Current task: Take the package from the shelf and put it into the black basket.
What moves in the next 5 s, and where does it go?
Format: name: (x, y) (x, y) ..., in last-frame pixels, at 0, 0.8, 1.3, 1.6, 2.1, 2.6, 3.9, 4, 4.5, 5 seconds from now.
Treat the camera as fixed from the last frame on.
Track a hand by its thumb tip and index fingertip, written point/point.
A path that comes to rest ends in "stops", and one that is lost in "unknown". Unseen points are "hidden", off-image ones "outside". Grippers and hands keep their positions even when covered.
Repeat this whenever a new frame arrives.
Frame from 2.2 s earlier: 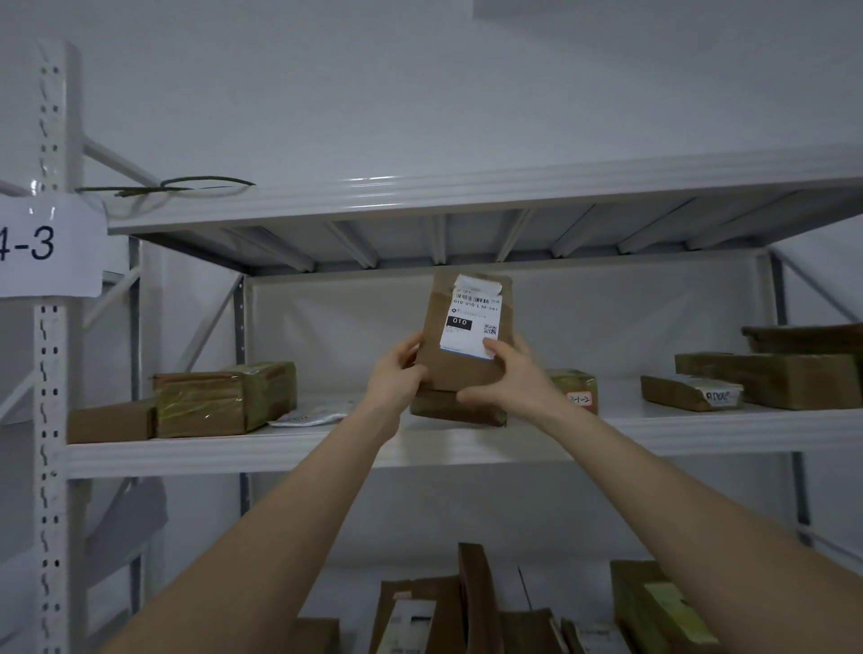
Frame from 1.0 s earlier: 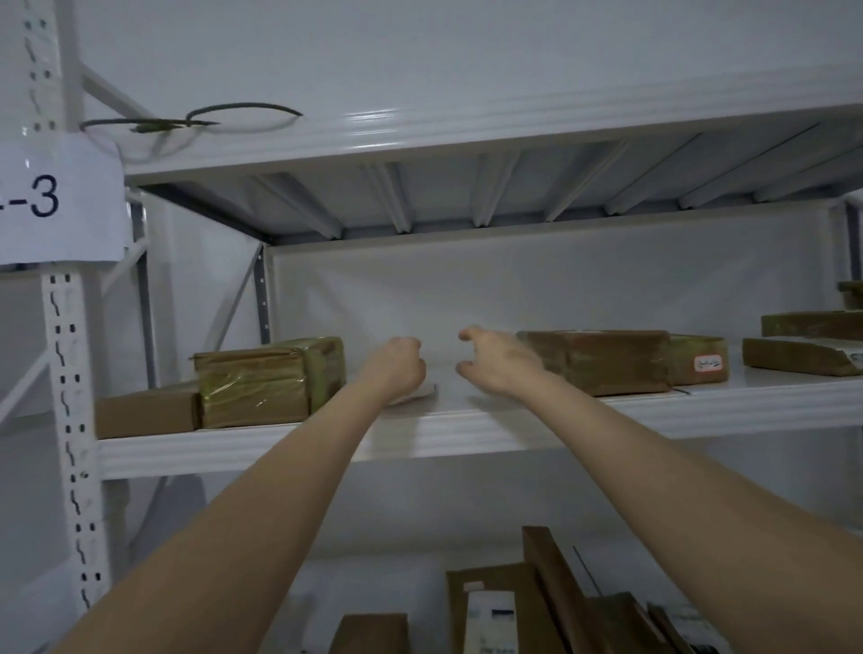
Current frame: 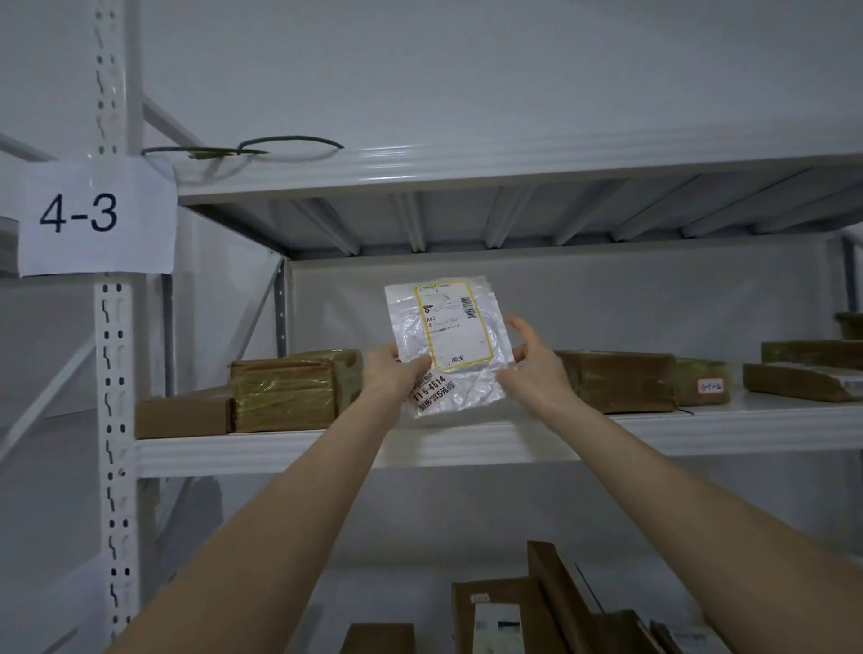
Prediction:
flat white mailer with yellow-edged label: (449, 344) (459, 401) (501, 401) stops
small box wrapped in yellow tape: (295, 391) (295, 391) (301, 392) (343, 389) (384, 372) (387, 391) outside outside outside outside
left hand: (428, 360)/(421, 357) (416, 364)/(405, 334) (263, 332)/(244, 346) (305, 349)/(289, 353) (345, 360)/(345, 345) (361, 420)/(343, 354) outside outside unknown
right hand: (501, 372)/(503, 315) (482, 401)/(486, 407) (333, 349)/(354, 359) (365, 342)/(370, 372) (415, 360)/(421, 359) (409, 419)/(428, 367) outside outside outside outside

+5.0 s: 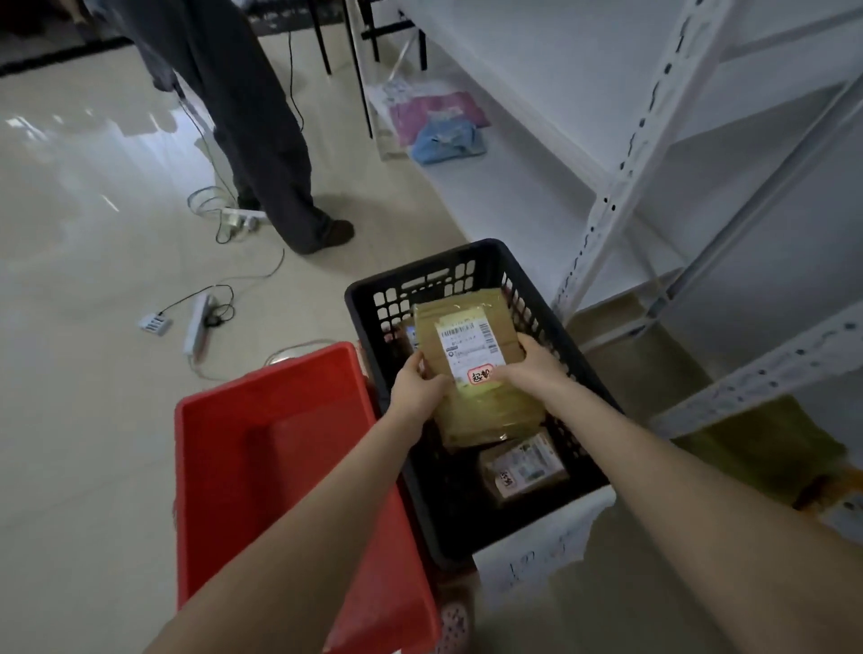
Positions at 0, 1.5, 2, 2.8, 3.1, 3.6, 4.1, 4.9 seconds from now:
small box wrapped in yellow tape: (476, 364) (478, 320) stops
left hand: (450, 379)/(427, 348) (513, 396)/(513, 331) (842, 550)/outside unknown
right hand: (485, 372)/(504, 336) (533, 387)/(552, 341) outside unknown

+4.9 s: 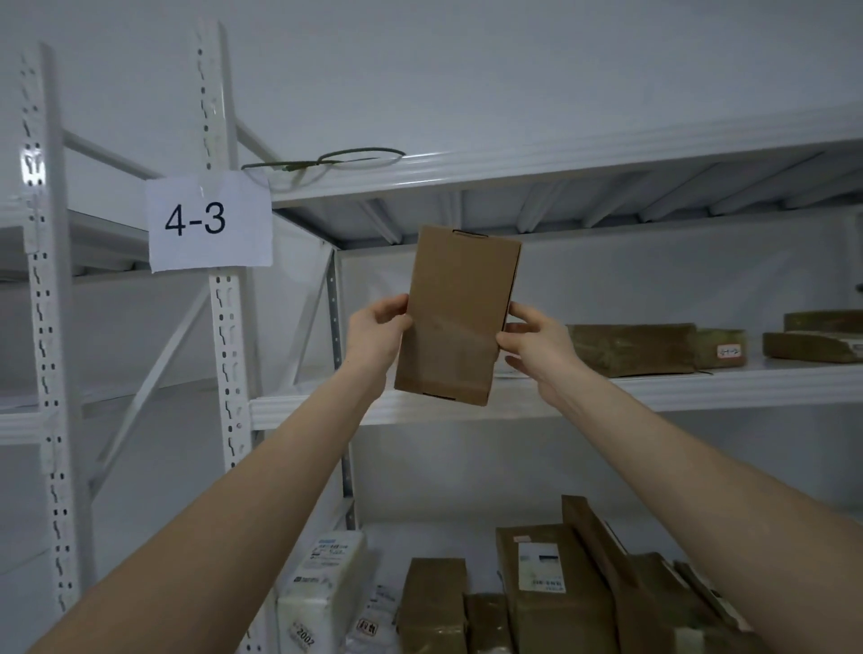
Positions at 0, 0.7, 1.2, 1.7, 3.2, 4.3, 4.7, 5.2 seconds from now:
flat brown box with 010 label: (458, 314) (448, 358) (444, 348) (426, 366) outside outside outside outside
left hand: (405, 314)/(408, 295) (397, 342)/(406, 341) (407, 372)/(403, 351) (405, 392)/(409, 365) outside outside outside outside
right hand: (500, 340)/(501, 304) (488, 351)/(492, 356) (478, 380)/(488, 350) (464, 415)/(467, 365) outside outside outside outside

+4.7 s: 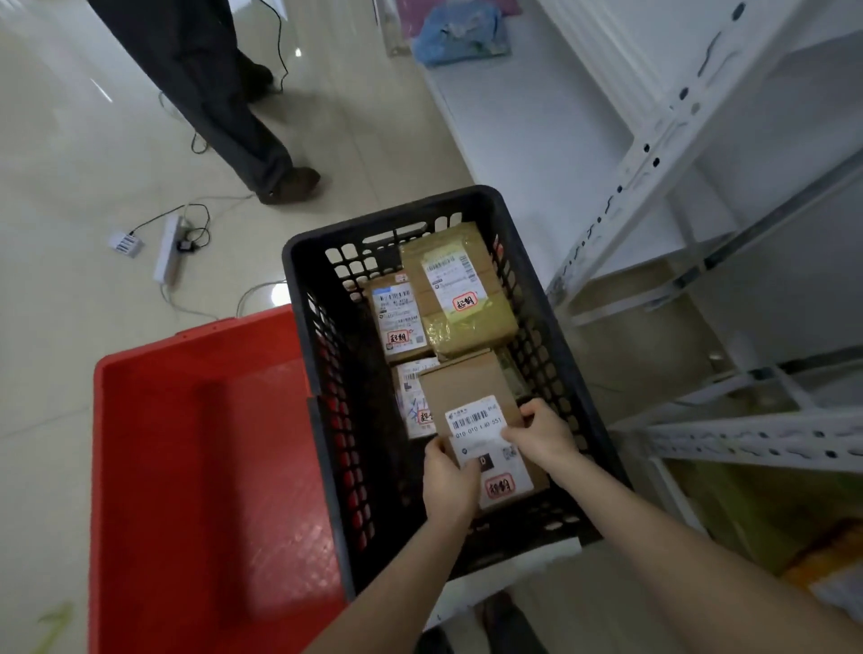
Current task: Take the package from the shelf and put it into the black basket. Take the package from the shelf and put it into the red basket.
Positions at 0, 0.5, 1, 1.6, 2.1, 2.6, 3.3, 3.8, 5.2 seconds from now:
flat brown box with 010 label: (481, 429) (505, 406) (498, 398) stops
left hand: (472, 458)/(451, 441) (485, 441)/(489, 414) (476, 456)/(466, 383) (611, 573)/(689, 497) unknown
right hand: (503, 433)/(515, 415) (494, 450)/(490, 405) (501, 451)/(513, 391) (656, 617)/(723, 551) unknown

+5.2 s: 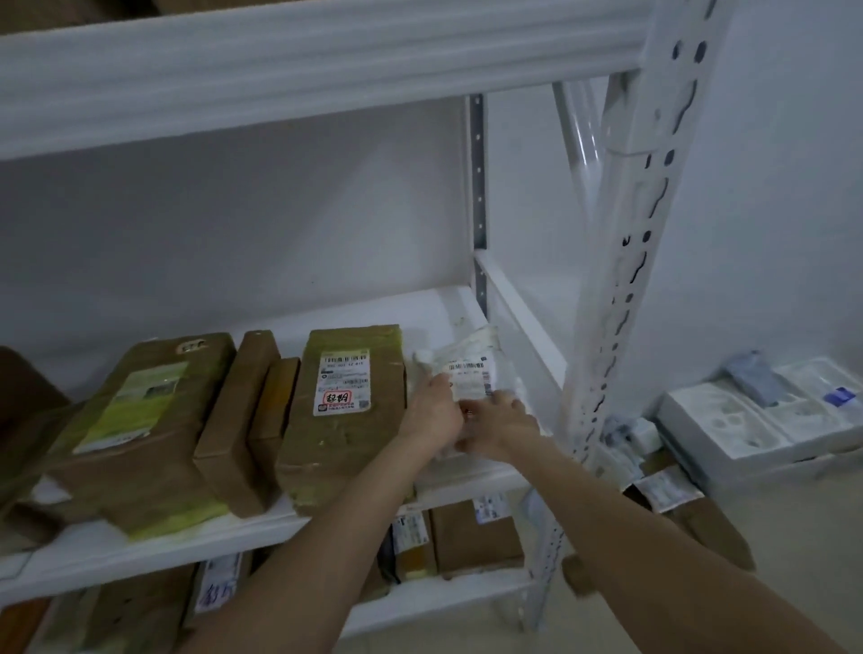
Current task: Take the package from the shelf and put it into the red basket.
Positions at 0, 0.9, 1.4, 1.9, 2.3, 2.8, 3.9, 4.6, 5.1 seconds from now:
white plastic mailer with red stamp: (462, 378) (466, 378) (431, 378) (395, 407) (310, 496) outside outside outside outside
left hand: (450, 400)/(448, 378) (459, 382)/(440, 379) (397, 395)/(379, 385) (360, 430)/(335, 416) (266, 539)/(234, 531) outside outside unknown
right hand: (455, 444)/(459, 405) (480, 397)/(489, 368) (464, 395)/(481, 370) (425, 413)/(446, 382) (336, 508)/(361, 466) outside outside outside outside

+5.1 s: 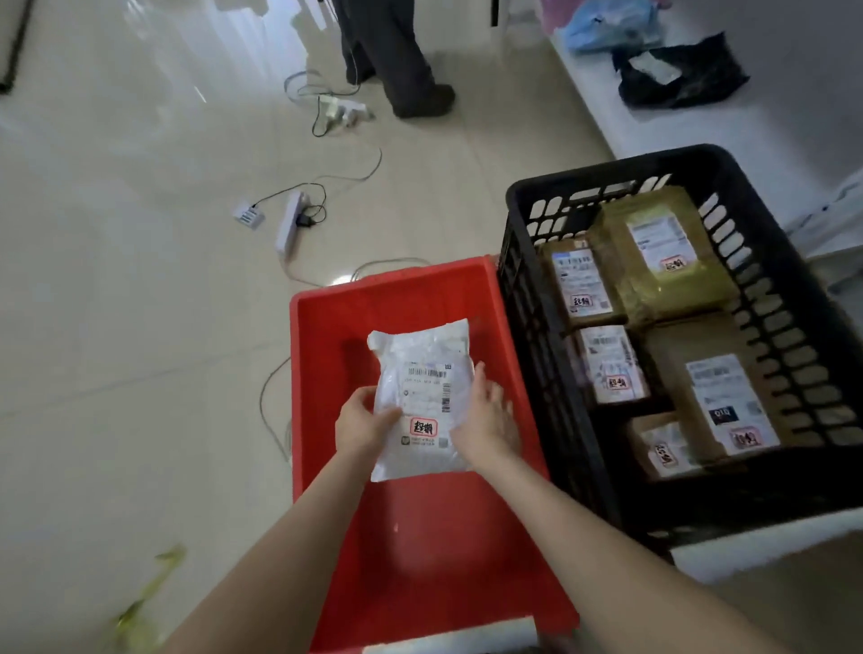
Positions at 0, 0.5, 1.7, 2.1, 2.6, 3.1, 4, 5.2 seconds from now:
white plastic mailer with red stamp: (423, 401) (444, 367) (442, 358) (442, 358) hidden hidden hidden hidden
left hand: (398, 406)/(383, 390) (435, 388)/(411, 360) (484, 470)/(513, 377) outside unknown
right hand: (456, 425)/(482, 358) (455, 417)/(444, 376) (533, 470)/(546, 398) outside unknown

